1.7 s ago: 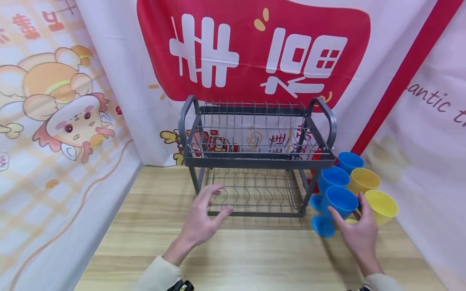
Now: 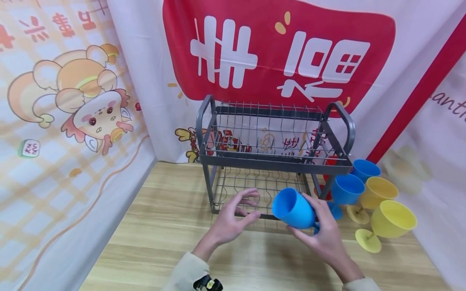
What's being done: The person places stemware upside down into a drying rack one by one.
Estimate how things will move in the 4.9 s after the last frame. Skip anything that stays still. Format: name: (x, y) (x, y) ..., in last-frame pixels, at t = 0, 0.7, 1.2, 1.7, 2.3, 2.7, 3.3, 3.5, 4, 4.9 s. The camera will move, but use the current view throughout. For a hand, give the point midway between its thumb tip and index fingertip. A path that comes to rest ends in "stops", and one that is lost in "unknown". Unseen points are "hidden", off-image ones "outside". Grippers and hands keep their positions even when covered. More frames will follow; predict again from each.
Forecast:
blue plastic goblet: (297, 211) (270, 217) (270, 220) (272, 217) (273, 202) (275, 202) (268, 204) (268, 204) (282, 206) (333, 215)
left hand: (255, 200) (253, 209) (256, 213) (257, 210) (255, 199) (257, 206) (260, 210) (257, 210) (199, 163) (201, 130)
right hand: (293, 210) (261, 218) (262, 221) (266, 218) (272, 209) (272, 205) (264, 203) (263, 203) (276, 205) (330, 211)

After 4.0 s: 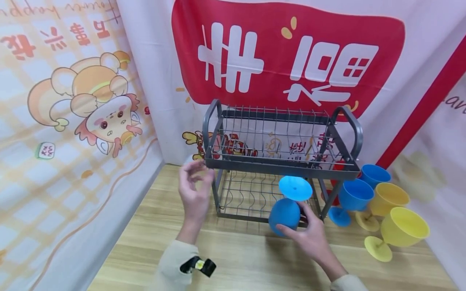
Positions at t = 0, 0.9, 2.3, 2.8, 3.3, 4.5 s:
blue plastic goblet: (288, 210) (341, 220) (414, 132) (365, 113) (328, 108) (318, 122)
left hand: (205, 166) (207, 133) stops
right hand: (281, 209) (337, 216) (405, 135) (357, 116) (324, 109) (314, 123)

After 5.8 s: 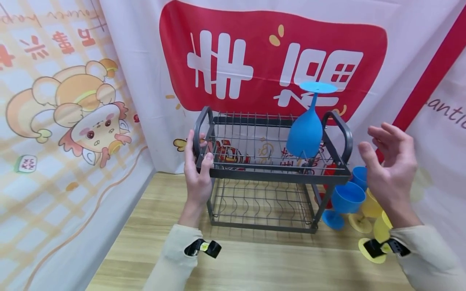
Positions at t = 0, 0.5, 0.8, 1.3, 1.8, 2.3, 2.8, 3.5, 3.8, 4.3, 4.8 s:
light yellow plastic goblet: (383, 230) (383, 230) (383, 230) (383, 230) (387, 232) (387, 232) (382, 231) (361, 225) (350, 223) (340, 221) (325, 221)
right hand: (367, 134) (391, 171) (399, 191) (399, 211) (394, 216) (383, 225) (379, 226) (359, 219) (349, 217) (338, 213) (321, 212)

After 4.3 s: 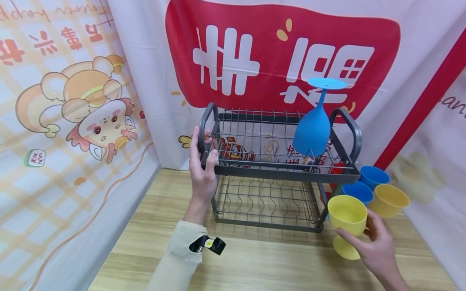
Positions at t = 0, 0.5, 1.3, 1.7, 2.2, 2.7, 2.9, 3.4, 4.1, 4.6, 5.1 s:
light yellow plastic goblet: (347, 221) (332, 221) (296, 215) (283, 216) (277, 218) (280, 219) (279, 218) (276, 218) (274, 216) (276, 212) (272, 216)
left hand: (204, 139) (203, 139) (203, 138) (203, 138) (203, 139) (198, 157) (201, 179) (251, 206) (260, 209) (254, 209) (262, 220)
right hand: (345, 213) (327, 212) (285, 210) (273, 213) (267, 216) (268, 217) (268, 217) (265, 219) (269, 218) (273, 228) (272, 224)

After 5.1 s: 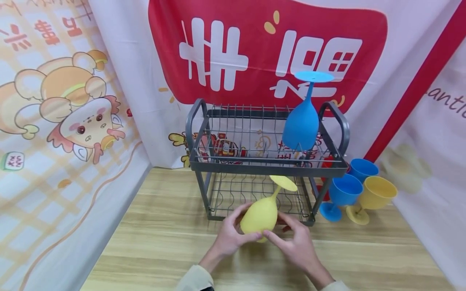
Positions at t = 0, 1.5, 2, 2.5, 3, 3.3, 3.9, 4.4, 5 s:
light yellow plastic goblet: (264, 213) (274, 218) (303, 220) (343, 218) (380, 174) (394, 152) (360, 119) (294, 105) (262, 98)
left hand: (253, 217) (181, 173) (191, 141) stops
right hand: (263, 220) (269, 219) (298, 220) (336, 216) (368, 178) (382, 154) (348, 123) (285, 111) (256, 103)

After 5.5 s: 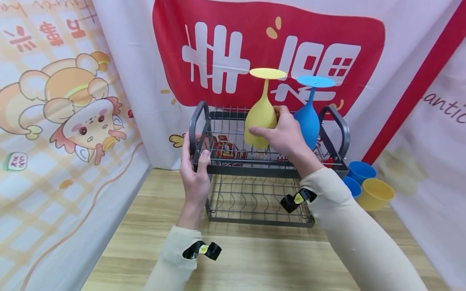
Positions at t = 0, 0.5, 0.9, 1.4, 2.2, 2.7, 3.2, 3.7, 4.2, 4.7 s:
right hand: (258, 118) (260, 122) (260, 121) (264, 113) (296, 114) (369, 133) (362, 173) (355, 183) (347, 187) (337, 193)

